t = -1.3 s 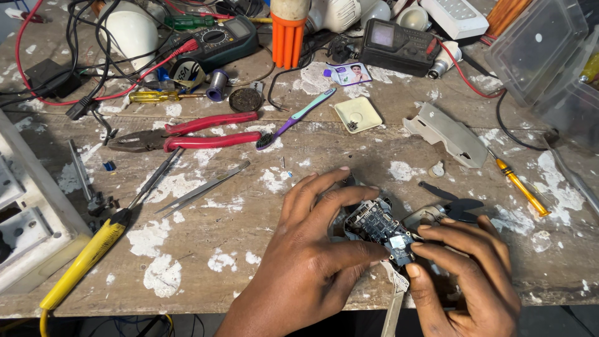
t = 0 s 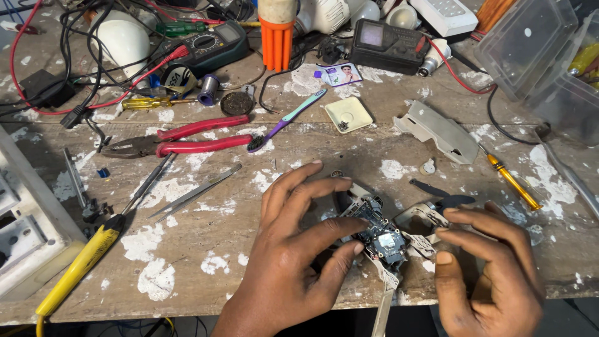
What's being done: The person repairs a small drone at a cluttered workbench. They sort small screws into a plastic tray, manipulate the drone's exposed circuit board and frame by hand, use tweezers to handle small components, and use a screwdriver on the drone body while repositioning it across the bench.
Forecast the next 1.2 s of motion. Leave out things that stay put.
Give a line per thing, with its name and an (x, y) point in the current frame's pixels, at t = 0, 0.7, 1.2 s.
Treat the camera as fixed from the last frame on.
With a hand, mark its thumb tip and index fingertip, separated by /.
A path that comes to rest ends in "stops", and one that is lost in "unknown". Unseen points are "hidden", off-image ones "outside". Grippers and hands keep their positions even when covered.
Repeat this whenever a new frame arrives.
small grey drone with exposed circuit board: (377, 235) (386, 238) (397, 240)
left hand: (356, 253)/(362, 231) (361, 235)/(349, 192) (363, 230)/(357, 196)
right hand: (442, 249)/(445, 232) (442, 257)/(445, 236) (444, 269)/(446, 236)

